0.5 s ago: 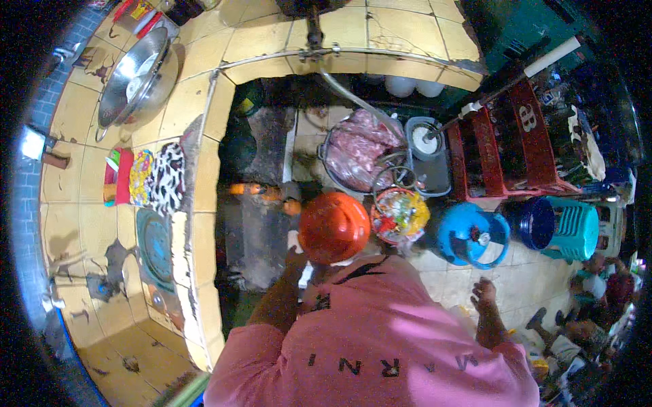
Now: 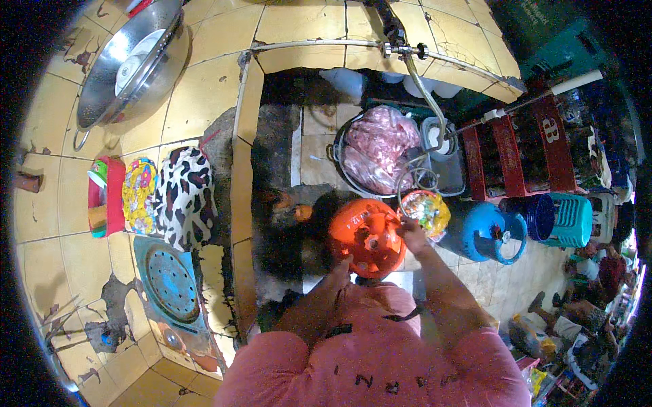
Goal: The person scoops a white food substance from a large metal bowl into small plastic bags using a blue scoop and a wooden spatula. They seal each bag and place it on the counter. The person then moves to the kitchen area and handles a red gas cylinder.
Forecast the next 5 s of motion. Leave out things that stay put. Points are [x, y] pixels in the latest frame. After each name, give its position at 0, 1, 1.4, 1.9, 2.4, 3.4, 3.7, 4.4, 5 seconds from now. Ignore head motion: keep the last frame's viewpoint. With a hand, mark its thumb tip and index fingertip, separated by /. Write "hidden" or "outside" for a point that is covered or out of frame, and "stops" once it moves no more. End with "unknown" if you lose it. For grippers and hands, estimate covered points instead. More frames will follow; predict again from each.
red-orange gas cylinder: [367, 237] [362, 239] [353, 250] [375, 271] [409, 287] [446, 291] [447, 292] [482, 286] [486, 283]
left hand: [352, 254]/[357, 252] [346, 256]/[344, 248] [338, 262]/[335, 252] [352, 276]/[346, 263] [406, 286]/[413, 272] [470, 290]/[474, 280] [476, 291]/[481, 283] [502, 284]/[507, 274] [429, 305]/[431, 299]
right hand: [395, 232]/[399, 220] [390, 237]/[394, 225] [370, 261]/[379, 253] [401, 288]/[405, 284] [440, 320]/[444, 315] [463, 322]/[463, 323] [460, 323]/[459, 325] [503, 311]/[506, 321] [447, 307]/[444, 304]

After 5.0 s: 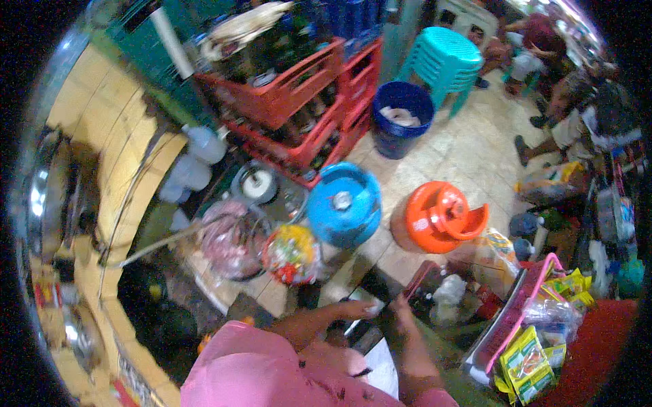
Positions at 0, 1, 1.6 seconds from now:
left hand: [372, 314]/[375, 304] [150, 387]/[140, 385] [151, 376]/[140, 377]
right hand: [391, 300]/[393, 295] [239, 298]/[245, 290] [181, 176]/[183, 172]

